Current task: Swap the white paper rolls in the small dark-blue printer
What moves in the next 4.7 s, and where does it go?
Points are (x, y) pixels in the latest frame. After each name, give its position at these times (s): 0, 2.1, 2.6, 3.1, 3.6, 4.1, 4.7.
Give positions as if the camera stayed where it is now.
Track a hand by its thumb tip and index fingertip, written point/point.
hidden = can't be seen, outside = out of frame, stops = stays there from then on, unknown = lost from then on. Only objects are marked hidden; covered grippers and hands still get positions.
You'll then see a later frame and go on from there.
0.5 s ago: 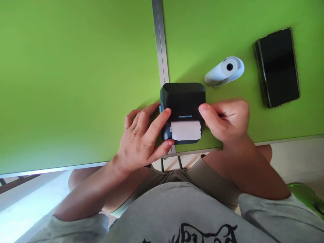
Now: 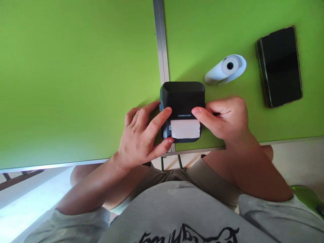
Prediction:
small dark-blue printer with hinged lid: (183, 111) (182, 113) (183, 113) (181, 114) (182, 113) (182, 112) (182, 104)
left hand: (171, 141)/(169, 110) (171, 140)/(171, 109) (172, 140)/(171, 108) (175, 144)/(162, 102) (179, 151)/(163, 103) (181, 149)/(162, 104) (177, 143)/(162, 103)
right hand: (190, 108)/(218, 126) (96, 242)/(102, 232) (101, 231)/(96, 226) unknown

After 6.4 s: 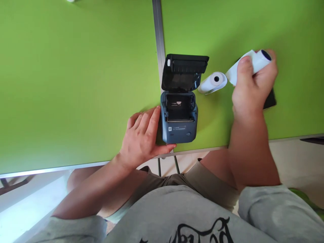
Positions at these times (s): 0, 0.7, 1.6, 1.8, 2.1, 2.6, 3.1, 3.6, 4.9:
small dark-blue printer with hinged lid: (180, 105) (180, 105) (179, 105) (179, 105) (179, 105) (179, 105) (179, 104) (179, 104) (179, 116)
thin white paper roll with wide black core: (249, 66) (235, 66) stops
thicker white paper roll with narrow core: (213, 82) (213, 82) (212, 83) (212, 85) (208, 85) (204, 98) (180, 105) (176, 112) (182, 127)
left hand: (177, 149)/(162, 106) (178, 148)/(161, 108) (178, 148)/(160, 108) (178, 147)/(160, 108) (178, 147)/(161, 108) (178, 147)/(162, 108) (176, 144)/(161, 108) (175, 145)/(169, 110) (171, 141)/(176, 126)
right hand: (224, 69)/(224, 72) (223, 80)/(242, 50) (200, 86)/(204, 73) (200, 88)/(205, 71) (202, 93)/(198, 74) (195, 107)/(210, 91) (180, 109)/(177, 110) (178, 117)/(181, 124) (200, 97)/(197, 75)

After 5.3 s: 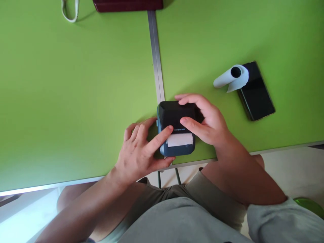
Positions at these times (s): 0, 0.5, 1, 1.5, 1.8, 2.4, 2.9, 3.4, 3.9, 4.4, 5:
small dark-blue printer with hinged lid: (177, 128) (177, 128) (177, 128) (176, 128) (178, 128) (177, 127) (179, 118) (179, 115) stops
thicker white paper roll with narrow core: (180, 140) (180, 140) (180, 140) (180, 140) (180, 140) (180, 140) (180, 140) (178, 124) (181, 124) (227, 94) (214, 90)
left hand: (171, 153)/(171, 126) (171, 152)/(170, 127) (175, 156)/(158, 116) (177, 158)/(158, 115) (176, 158)/(159, 116) (175, 156)/(159, 117) (174, 158)/(164, 120) (174, 157)/(167, 122) (173, 158)/(156, 120) (173, 160)/(162, 118) (175, 160)/(162, 117)
right hand: (178, 121)/(177, 105) (177, 122)/(177, 111) (179, 120)/(177, 108) (189, 112)/(179, 101) (187, 118)/(178, 100) (178, 138)/(179, 109) (190, 100)/(190, 106) (181, 119)/(182, 119) (186, 120)/(175, 115) (208, 95)/(218, 97) (203, 92)/(207, 86)

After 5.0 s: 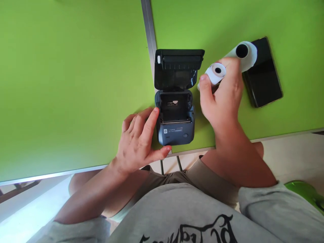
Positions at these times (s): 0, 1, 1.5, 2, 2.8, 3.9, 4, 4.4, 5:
small dark-blue printer with hinged lid: (176, 104) (176, 103) (176, 103) (175, 103) (175, 104) (174, 103) (176, 103) (176, 101) (175, 116)
thin white paper roll with wide black core: (239, 55) (239, 55) (242, 56) (197, 105) (175, 105) (173, 115) (174, 116) (178, 118) (180, 129)
left hand: (173, 149)/(158, 106) (173, 147)/(160, 107) (173, 147)/(161, 107) (173, 148)/(160, 108) (173, 149)/(160, 109) (170, 146)/(172, 119) (170, 146)/(173, 124) (170, 147)/(174, 130) (169, 148)/(174, 130)
right hand: (202, 78)/(207, 71) (239, 75)/(259, 17) (233, 63)/(243, 39) (185, 111)/(182, 95) (179, 109)/(185, 116) (174, 124)/(181, 130) (173, 131)/(180, 130) (202, 96)/(202, 72) (175, 115)/(182, 113)

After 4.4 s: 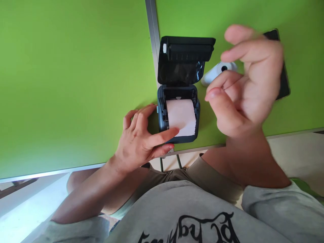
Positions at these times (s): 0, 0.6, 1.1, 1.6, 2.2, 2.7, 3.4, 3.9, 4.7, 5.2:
small dark-blue printer with hinged lid: (179, 97) (178, 113) (179, 113) (178, 112) (178, 112) (180, 113) (178, 113) (179, 112) (179, 101) (179, 100)
thin white paper roll with wide black core: (181, 115) (183, 127) (183, 128) (183, 128) (183, 128) (183, 128) (183, 128) (183, 128) (183, 128) (178, 109)
left hand: (172, 146)/(177, 128) (171, 146)/(176, 128) (172, 143)/(174, 116) (173, 143)/(171, 117) (177, 149)/(159, 101) (178, 148)/(161, 103) (179, 146)/(159, 103) (178, 154)/(159, 102) (172, 143)/(159, 102) (172, 143)/(159, 102)
right hand: (210, 90)/(213, 63) (179, 111)/(185, 110) (180, 111)/(215, 119) (178, 111)/(214, 119) (199, 94)/(206, 119) (195, 101)/(211, 122) (183, 122)/(207, 123) (185, 121)/(213, 128) (185, 99)/(184, 106) (181, 105)/(178, 104)

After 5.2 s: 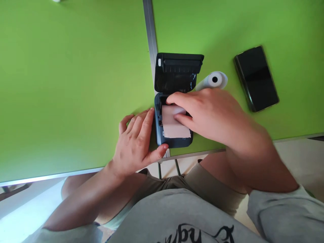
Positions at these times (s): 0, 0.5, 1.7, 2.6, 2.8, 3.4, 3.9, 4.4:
thin white paper roll with wide black core: (175, 115) (297, 52) (234, 58) stops
thicker white paper roll with narrow core: (212, 82) (212, 82) (212, 82) (206, 84) (204, 85) (219, 75) (181, 106) (174, 108)
right hand: (177, 111)/(175, 110) (299, 43)/(242, 45) (245, 82)/(260, 43) (201, 92)/(198, 79) (198, 95)/(206, 73) (210, 88)/(229, 61) (177, 112)/(179, 107) (176, 105)/(177, 114)

